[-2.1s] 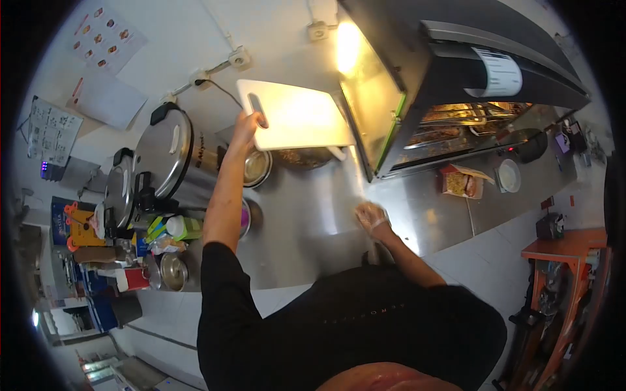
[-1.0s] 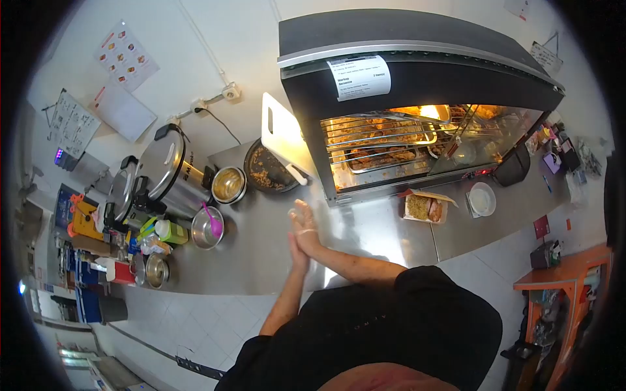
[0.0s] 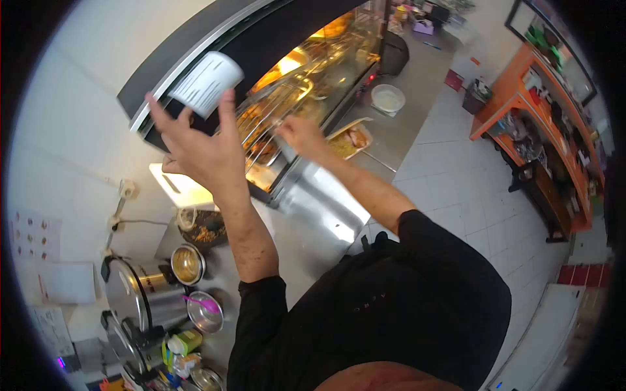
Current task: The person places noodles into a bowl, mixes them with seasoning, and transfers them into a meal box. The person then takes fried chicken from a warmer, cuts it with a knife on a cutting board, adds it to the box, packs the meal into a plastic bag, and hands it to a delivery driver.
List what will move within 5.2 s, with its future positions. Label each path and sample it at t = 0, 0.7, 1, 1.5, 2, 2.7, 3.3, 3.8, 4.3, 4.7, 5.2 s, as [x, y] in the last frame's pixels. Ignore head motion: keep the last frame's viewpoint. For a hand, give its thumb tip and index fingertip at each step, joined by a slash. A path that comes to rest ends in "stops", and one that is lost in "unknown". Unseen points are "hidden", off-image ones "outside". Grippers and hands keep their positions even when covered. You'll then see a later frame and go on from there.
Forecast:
sliding glass warmer door: [311, 106] [229, 134] [229, 134] [229, 134] hidden hidden hidden hidden hidden hidden hidden
short white order slip: [207, 83] hidden hidden hidden hidden [516, 59] [527, 65] [540, 67] [548, 71] [516, 62] [457, 56]
open meal box with noodles and chicken: [348, 141] [346, 143] [336, 148] [393, 113] [412, 68] [423, 59] stops
plastic bag with red box and long receipt: hidden hidden hidden hidden hidden [566, 82] [566, 82] [567, 81] [569, 77] [507, 62] [455, 45]
left hand: [223, 103]/[158, 100] [332, 151]/[326, 159] [325, 152]/[319, 156] [386, 110]/[382, 118] [410, 70]/[407, 74] [517, 58]/[515, 56] [530, 65]/[528, 65] [544, 69]/[543, 70] [550, 71]/[550, 73] [505, 69]/[500, 66] [459, 54]/[455, 55]
right hand: [279, 129]/[286, 127] [440, 193]/[439, 186] [473, 197]/[472, 197] [465, 192]/[463, 193] [485, 180]/[487, 182] [520, 65]/[520, 62] [567, 86]/[572, 89] [567, 79]/[574, 85] [568, 80]/[573, 83] [523, 66]/[522, 62] [467, 45]/[461, 47]

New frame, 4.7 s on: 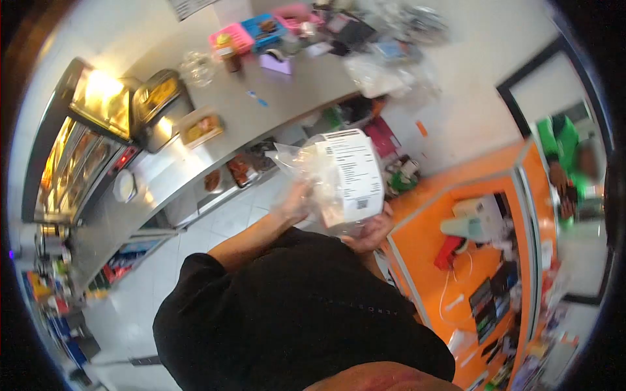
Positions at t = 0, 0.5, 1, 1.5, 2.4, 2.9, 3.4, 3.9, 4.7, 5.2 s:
short white order slip: [373, 191] [227, 139] [236, 120] [237, 118] [230, 128] [230, 123] stops
plastic bag with red box and long receipt: [337, 181] [259, 109] [268, 76] [268, 76] [268, 76] [272, 74] [279, 93] [274, 96] stops
blue pen: [257, 98] [257, 98] [257, 98] [249, 108] [230, 126] [231, 121] stops
left hand: [315, 195]/[319, 181] [223, 137]/[224, 135] [237, 123]/[233, 116] [243, 126]/[228, 118] [235, 135]/[226, 130] [264, 64]/[257, 60] [266, 78]/[262, 80] [271, 86]/[269, 90] [266, 86]/[272, 92] [268, 87]/[275, 93]
right hand: [352, 221]/[375, 205] [274, 113]/[271, 114] [279, 73]/[283, 66] [243, 110]/[245, 111] [228, 120]/[226, 116] [276, 53]/[275, 50] [261, 70]/[260, 70] [258, 76]/[268, 79] [271, 83]/[271, 88] [273, 82]/[273, 87]

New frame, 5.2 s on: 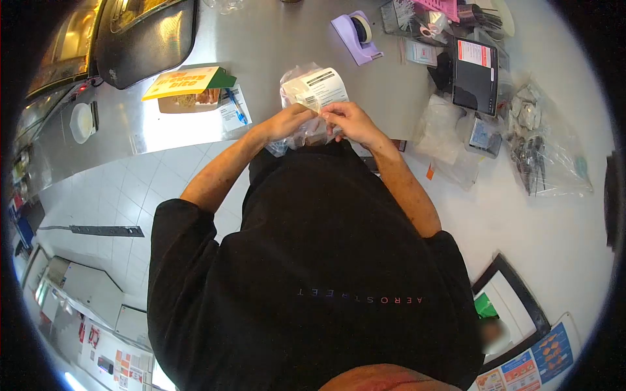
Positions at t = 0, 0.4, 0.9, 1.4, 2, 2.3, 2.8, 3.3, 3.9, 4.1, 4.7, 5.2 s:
plastic bag with red box and long receipt: [312, 102] [314, 102] [314, 99] [312, 98] [312, 96] [313, 95] [319, 106] [315, 112] [337, 116] [323, 118] [319, 104] [313, 111]
small yellow, white and green carton: hidden hidden hidden hidden hidden hidden hidden hidden hidden hidden [329, 95] [303, 110]
thin twist tie: hidden hidden hidden hidden hidden [318, 112] [358, 108] [364, 107] [370, 106] stops
left hand: [314, 114]/[317, 120] [311, 115]/[316, 123] [312, 117]/[318, 124] [311, 115]/[316, 124] [312, 115]/[317, 125] [312, 115]/[317, 123] [312, 119]/[301, 120] [272, 113]/[274, 145] [299, 148]/[294, 143] [313, 112]/[320, 100] [309, 119]/[320, 88] [310, 105]/[307, 84]
right hand: [325, 115]/[320, 116] [331, 117]/[327, 117] [323, 122]/[327, 118] [329, 118]/[333, 114] [325, 123]/[328, 117] [325, 119]/[331, 117] [371, 102]/[369, 105] [355, 115]/[354, 104] [391, 73]/[391, 61] [363, 114]/[359, 113] [318, 123]/[335, 101] [296, 129]/[341, 97]

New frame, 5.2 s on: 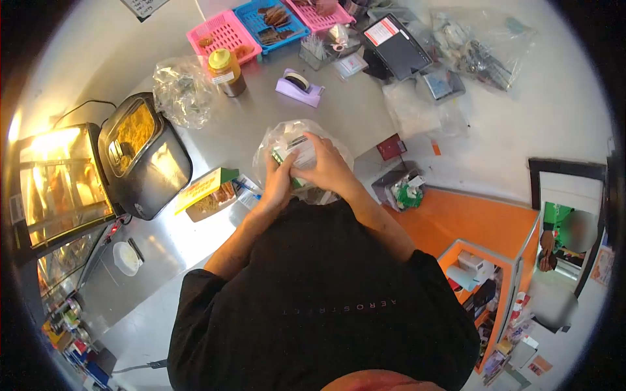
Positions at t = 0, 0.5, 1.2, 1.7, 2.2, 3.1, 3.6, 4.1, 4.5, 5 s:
plastic bag with red box and long receipt: [301, 156] [291, 155] [291, 155] [297, 161] [295, 165] [304, 156] [305, 157] [303, 159] [341, 148] [422, 121]
small yellow, white and green carton: [293, 159] [310, 163] [227, 242] [186, 237] stops
small white printed paper: [304, 152] [328, 159] [325, 169] [301, 160] hidden hidden hidden hidden hidden hidden
left hand: [294, 151]/[284, 140] [313, 175]/[296, 151] [221, 253]/[208, 232] [181, 243]/[177, 246] [275, 179]/[270, 153] [257, 150]/[264, 153] [263, 185]/[242, 141] [304, 174]/[312, 152] [329, 137]/[329, 120] [421, 64]/[425, 79]
right hand: [295, 173]/[310, 134] [328, 153]/[327, 152] [316, 155]/[310, 154] [306, 160]/[303, 151] [312, 177]/[315, 165] [331, 185]/[329, 171] [373, 167]/[377, 141] [313, 166]/[312, 154] [320, 153]/[328, 130] [403, 148]/[424, 143]

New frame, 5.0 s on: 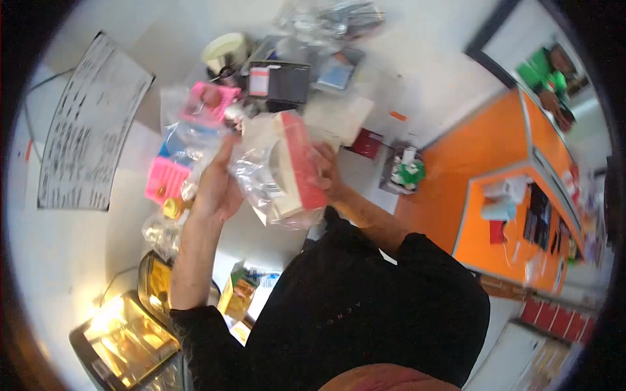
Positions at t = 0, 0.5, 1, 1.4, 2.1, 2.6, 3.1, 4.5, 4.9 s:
plastic bag with red box and long receipt: [277, 168] [242, 198] [254, 240] [253, 240] [248, 248] [248, 246] [248, 246] [265, 254] [343, 245]
thin twist tie: hidden hidden [291, 179] [252, 221] [254, 247] [257, 244] [256, 245] hidden hidden
left hand: [228, 138]/[253, 134] [202, 212]/[195, 193] [242, 236]/[245, 237] [255, 255]/[253, 245] [247, 248]/[251, 245] [249, 249]/[251, 242] [248, 251]/[251, 245] [258, 262]/[258, 256] [345, 263]/[349, 253]
right hand: [302, 187]/[304, 175] [285, 168]/[283, 165] [294, 188]/[298, 185] [254, 222]/[254, 219] [255, 246]/[249, 244] [255, 242]/[248, 230] [253, 244]/[248, 232] [257, 233]/[257, 230] [353, 250]/[354, 241]

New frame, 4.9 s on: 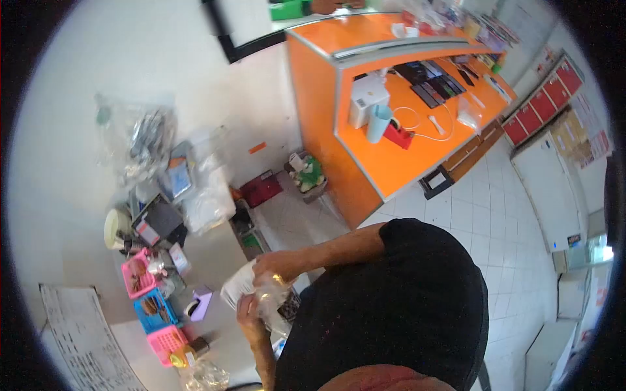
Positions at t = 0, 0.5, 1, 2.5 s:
plastic bag with red box and long receipt: [260, 291] [387, 143] [401, 9] [401, 15]
left hand: [267, 304]/[261, 296] [350, 138]/[344, 132] outside [410, 25]/[394, 7]
right hand: [270, 288]/[265, 282] [413, 115]/[411, 106] [429, 72]/[431, 64] [451, 22]/[451, 14]

